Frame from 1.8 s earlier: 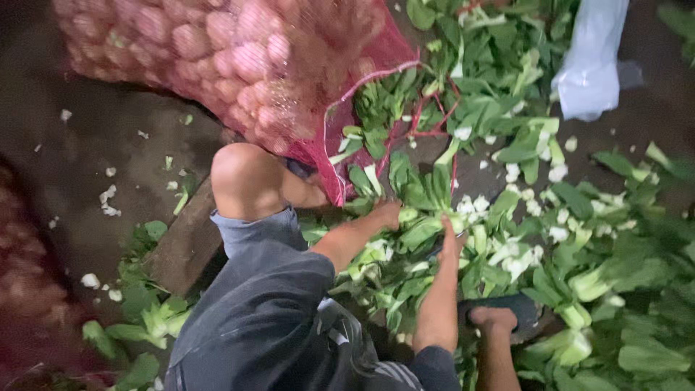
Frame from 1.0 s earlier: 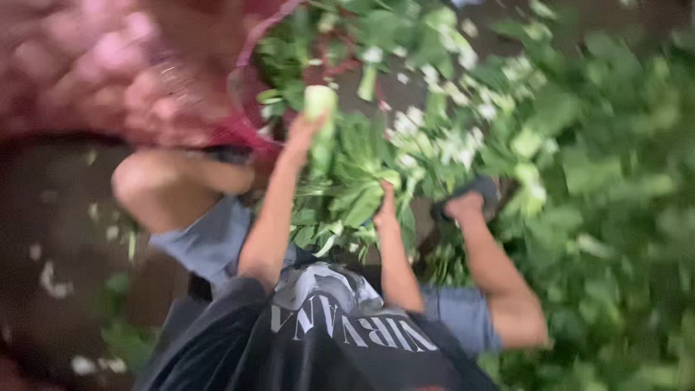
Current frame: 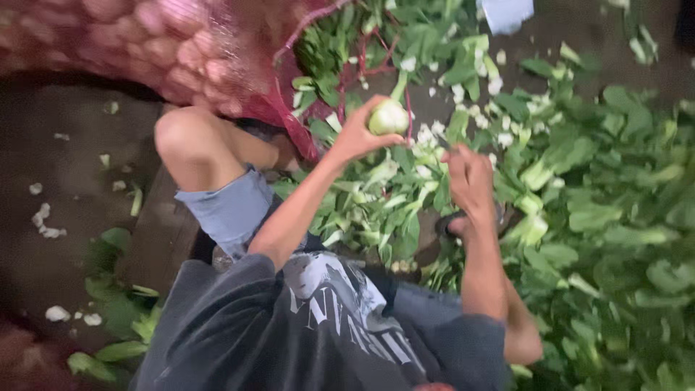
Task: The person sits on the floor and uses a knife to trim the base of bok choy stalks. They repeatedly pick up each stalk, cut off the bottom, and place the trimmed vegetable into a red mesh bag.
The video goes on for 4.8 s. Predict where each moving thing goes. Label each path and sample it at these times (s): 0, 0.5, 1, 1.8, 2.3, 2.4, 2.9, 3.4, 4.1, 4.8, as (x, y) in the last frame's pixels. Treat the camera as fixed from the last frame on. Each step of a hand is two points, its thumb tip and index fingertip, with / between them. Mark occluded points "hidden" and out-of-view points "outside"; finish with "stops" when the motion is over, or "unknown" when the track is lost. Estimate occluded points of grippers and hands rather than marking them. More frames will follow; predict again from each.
blue-handled knife: (446, 146) (409, 154) (430, 159) (413, 220) outside outside (572, 317) (560, 310) (563, 287) (433, 191)
bok choy: (388, 119) (389, 138) (410, 152) (379, 209) hidden hidden hidden hidden hidden hidden
bok choy: hidden hidden hidden hidden hidden hidden hidden hidden (355, 168) (408, 159)
left hand: (404, 140)/(396, 107) (398, 168)/(397, 136) (404, 143)/(404, 128) (373, 165)/(361, 170) (358, 144)/(359, 147) (349, 111)/(352, 113) (300, 45)/(300, 47) (348, 46)/(306, 27) (370, 154)/(354, 151) (410, 192)/(413, 142)
right hand: (455, 153)/(448, 158) (427, 139)/(429, 159) (408, 166)/(418, 145) (391, 220)/(406, 208) outside outside (502, 213)/(493, 213) (464, 191)/(459, 196) (560, 290)/(549, 280) (455, 191)/(448, 205)

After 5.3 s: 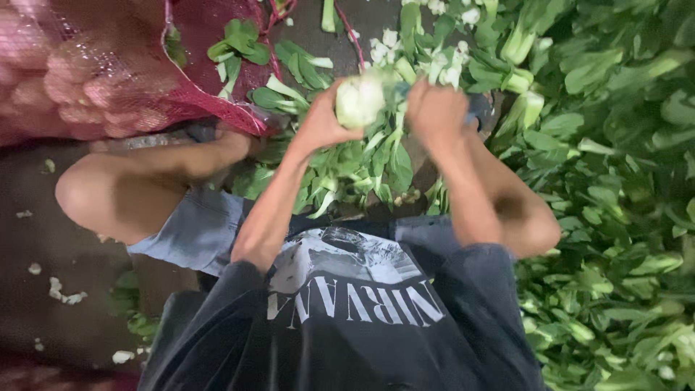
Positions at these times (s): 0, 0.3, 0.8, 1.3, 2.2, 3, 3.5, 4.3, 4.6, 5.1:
blue-handled knife: (403, 90) (403, 99) hidden hidden (635, 76) outside (326, 64) (393, 126) (426, 113) (581, 176)
red mesh bag with white rim: (201, 65) (201, 65) (201, 65) (201, 65) (201, 65) (201, 65) (201, 65) (201, 65) (201, 65) (169, 31)
bok choy: (359, 104) (366, 113) (407, 132) (376, 170) hidden hidden hidden hidden hidden hidden
bok choy: hidden hidden hidden hidden (342, 46) (225, 31) (298, 60) (328, 128) (384, 122) hidden
left hand: (365, 133)/(361, 85) (352, 105)/(368, 96) (303, 91)/(310, 97) (353, 131)/(348, 115) (325, 49)/(320, 31) (253, 39)/(220, 11) (317, 80)/(299, 49) (339, 128)/(337, 117) (337, 103)/(351, 106) (190, 16)/(169, 32)
right hand: (426, 87)/(429, 99) (397, 115)/(396, 101) (427, 106)/(404, 102) (397, 156)/(381, 150) (653, 48)/(639, 35) outside (334, 43)/(351, 63) (381, 122)/(374, 134) (402, 118)/(407, 118) (412, 99)/(414, 105)

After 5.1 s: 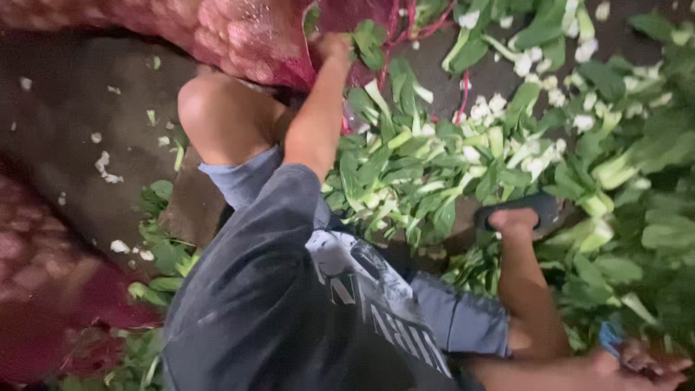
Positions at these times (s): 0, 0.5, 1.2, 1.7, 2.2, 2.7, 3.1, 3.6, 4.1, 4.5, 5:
blue-handled knife: (630, 350) (616, 320) (597, 320) (600, 309) (590, 294) (635, 330) (590, 337) (578, 350) (584, 342) (514, 273) (444, 203)
red mesh bag with white rim: (347, 38) outside outside outside outside (346, 0) (339, 62) (369, 125) stops
bok choy: hidden hidden hidden hidden hidden hidden hidden hidden (413, 152) (416, 151) (438, 185)
left hand: (357, 22)/(332, 24) outside outside outside outside (336, 37)/(331, 24) (413, 13)/outside (357, 110)/(378, 118) (409, 165)/(413, 128) (426, 171)/(432, 141) (440, 215)/(446, 186)
right hand: (500, 184)/(498, 190) (504, 184)/(500, 189) (511, 188)/(505, 193) (517, 188)/(510, 193) (518, 179)/(510, 184) (658, 328)/(641, 322) (638, 350)/(618, 339) (619, 357)/(606, 345) (604, 339)/(601, 334) (511, 261)/(510, 257) (467, 205)/(461, 215)

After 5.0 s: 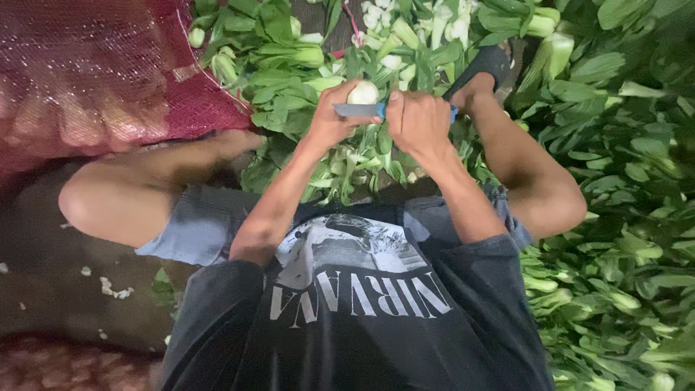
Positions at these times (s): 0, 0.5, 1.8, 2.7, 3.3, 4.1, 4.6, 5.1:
blue-handled knife: (378, 110) (418, 94) (424, 107) (369, 134) (408, 94) (374, 120) (381, 112) hidden
bok choy: (362, 98) (394, 127) (405, 121) (374, 146) (376, 135) (372, 136) (350, 147) hidden
bok choy: hidden hidden (326, 133) (347, 123) (324, 106) (338, 123) (347, 131) hidden
left hand: (381, 123)/(370, 93) (376, 109)/(378, 91) (331, 156)/(326, 121) (354, 147)/(351, 119) (341, 114)/(331, 97) (346, 130)/(340, 111) (305, 120)/(318, 119) (331, 141)/(333, 103)
right hand: (396, 96)/(401, 110) (404, 107)/(408, 93) (391, 133)/(408, 104) (373, 156)/(379, 128) (375, 122)/(388, 88) (370, 147)/(372, 111) (344, 131)/(359, 111) (640, 159)/(640, 140)

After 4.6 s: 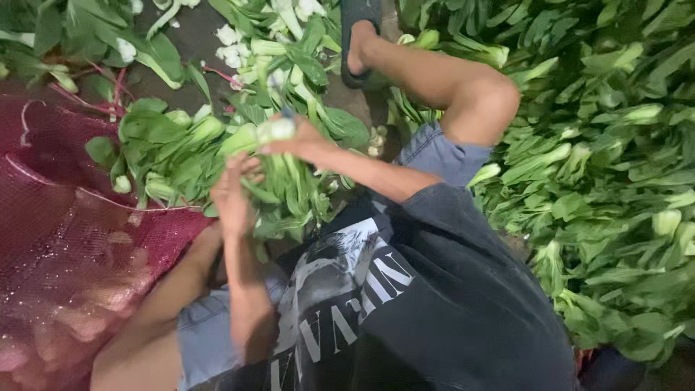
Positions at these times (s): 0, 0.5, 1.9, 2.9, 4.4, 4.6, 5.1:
blue-handled knife: (286, 110) hidden (310, 101) (306, 106) (263, 112) (262, 114) (272, 117)
bok choy: hidden (256, 155) (275, 128) (273, 130) (272, 131) (273, 132) (278, 128)
bok choy: (230, 146) (230, 146) (230, 146) (230, 146) (231, 115) (233, 114) (238, 123)
left hand: (231, 166)/(243, 156) (280, 160)/(255, 130) (295, 142)/(259, 120) (291, 145)/(256, 120) (264, 131)/(215, 103) (267, 128)/(214, 102) (268, 140)/(224, 110)
right hand: (265, 150)/(270, 122) outside (309, 90)/(328, 97) (309, 90)/(325, 96) (279, 145)/(263, 104) (278, 144)/(264, 106) (283, 141)/(272, 102)

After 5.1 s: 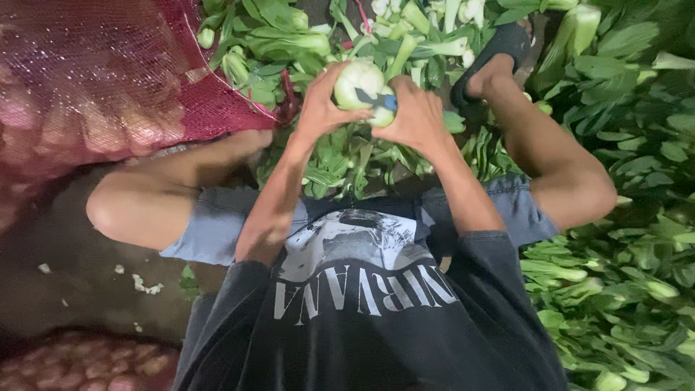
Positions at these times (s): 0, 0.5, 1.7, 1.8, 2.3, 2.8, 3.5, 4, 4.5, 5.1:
blue-handled knife: (384, 101) hidden outside (641, 3) (391, 78) (428, 71) (410, 62) (432, 60) outside (420, 83)
bok choy: (382, 113) (425, 131) hidden hidden hidden hidden hidden hidden hidden hidden
bok choy: (357, 86) (340, 125) hidden hidden hidden hidden hidden hidden hidden hidden
bok choy: (293, 45) (293, 45) (303, 54) (304, 63) (359, 68) (371, 80) (361, 112) (407, 118) hidden hidden
bok choy: (280, 16) (280, 16) (280, 16) (280, 16) (280, 16) (280, 16) (280, 16) (282, 29) (349, 50) (392, 78)
left hand: (371, 119)/(354, 66) (347, 93)/(351, 83) (320, 60)/(313, 15) (325, 77)/(310, 33) (377, 88)/(349, 50) (383, 106)/(361, 66) (370, 65)/(363, 72) (303, 41)/(289, 7) (360, 33)/(359, 14) (393, 85)/(403, 57)
right hand: (377, 126)/(394, 88) (409, 115)/(418, 84) outside outside (402, 65)/(408, 84) (436, 64)/(442, 76) (390, 78)/(399, 63) (412, 96)/(414, 86) outside (445, 63)/(442, 82)

